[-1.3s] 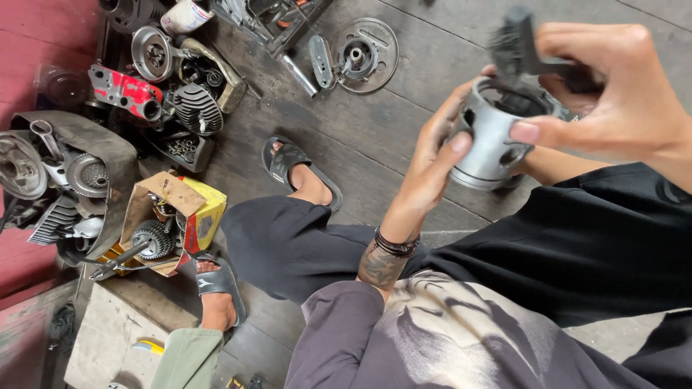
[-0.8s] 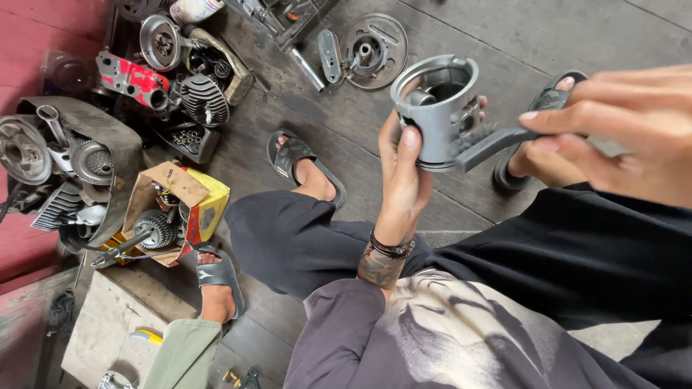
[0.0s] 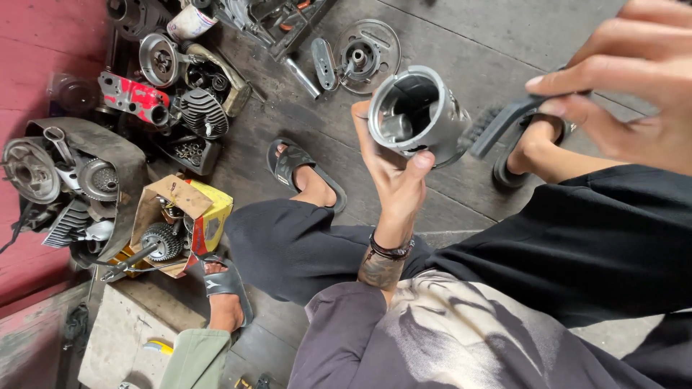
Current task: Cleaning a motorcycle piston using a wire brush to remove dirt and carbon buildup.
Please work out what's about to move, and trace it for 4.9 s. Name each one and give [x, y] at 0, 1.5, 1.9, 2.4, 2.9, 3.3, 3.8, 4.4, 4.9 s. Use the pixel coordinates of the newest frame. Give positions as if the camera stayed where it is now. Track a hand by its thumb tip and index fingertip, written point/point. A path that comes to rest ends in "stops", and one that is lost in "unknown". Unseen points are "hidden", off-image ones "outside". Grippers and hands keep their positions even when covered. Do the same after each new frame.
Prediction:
silver motorcycle piston: [419, 117] [450, 135] [447, 133] [451, 130] [451, 131] [450, 127] [415, 114] [404, 117] [425, 89]
black-handled wire brush: [521, 108] [513, 133] [502, 164] [498, 168] [492, 171] [512, 122] [624, 22] [450, 156] [482, 97]
left hand: [438, 158]/[392, 100] [423, 136]/[438, 100] [425, 137]/[436, 97] [421, 125]/[438, 70] [429, 127]/[439, 74] [426, 129]/[439, 76] [420, 161]/[378, 88] [400, 175]/[368, 112] [386, 121]/[379, 71]
right hand: [557, 111]/[540, 102] [539, 132]/[538, 123] [535, 144]/[533, 136] [537, 144]/[539, 140] [529, 149]/[532, 151] [550, 128]/[545, 114] [639, 61]/outside [497, 147]/[477, 147] [526, 93]/[509, 88]

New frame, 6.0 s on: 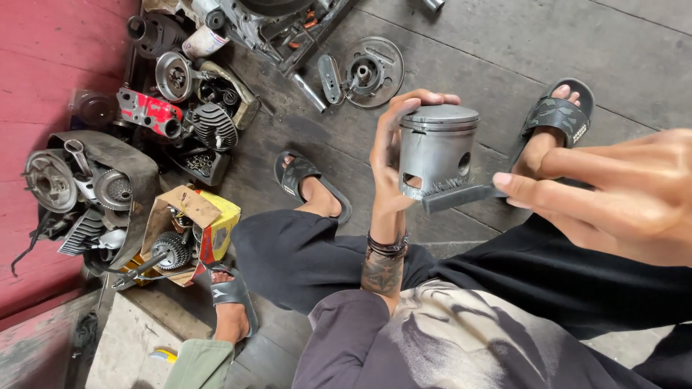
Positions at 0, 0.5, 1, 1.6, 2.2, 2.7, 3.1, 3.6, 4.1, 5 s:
silver motorcycle piston: [437, 151] [441, 149] [456, 144] [449, 134] [417, 136] [432, 154] [411, 143] [418, 122] [430, 118] [428, 141]
black-handled wire brush: [481, 192] [483, 177] [500, 146] [484, 167] [607, 79] [525, 134] [473, 190] [501, 135] [488, 131] [502, 140]
left hand: [452, 176]/[422, 102] [461, 174]/[425, 98] [474, 161]/[446, 109] [477, 156]/[443, 107] [438, 163]/[403, 86] [447, 184]/[417, 102] [426, 151]/[397, 80] [417, 144]/[405, 83] [388, 147]/[412, 72] [463, 186]/[405, 105]
right hand: [539, 169]/[522, 171] [560, 161]/[524, 160] [542, 157]/[527, 164] [544, 159]/[520, 168] [627, 103]/[624, 69] [543, 140]/[551, 109] [505, 185]/[506, 178] [506, 148]/[513, 134] [508, 144]/[507, 128] [527, 137]/[525, 129]

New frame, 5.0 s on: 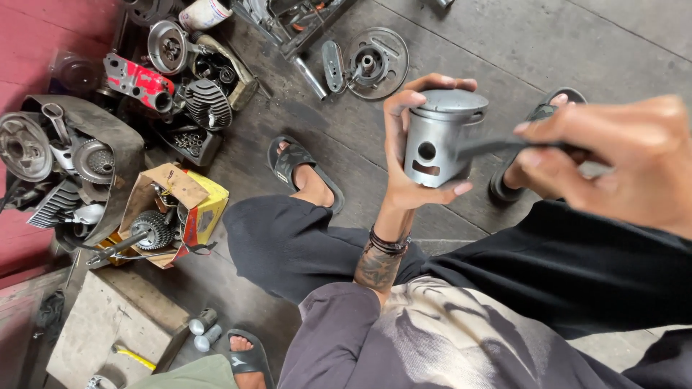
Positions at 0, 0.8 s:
right hand: [539, 142]/[538, 134] [533, 155]/[534, 151]

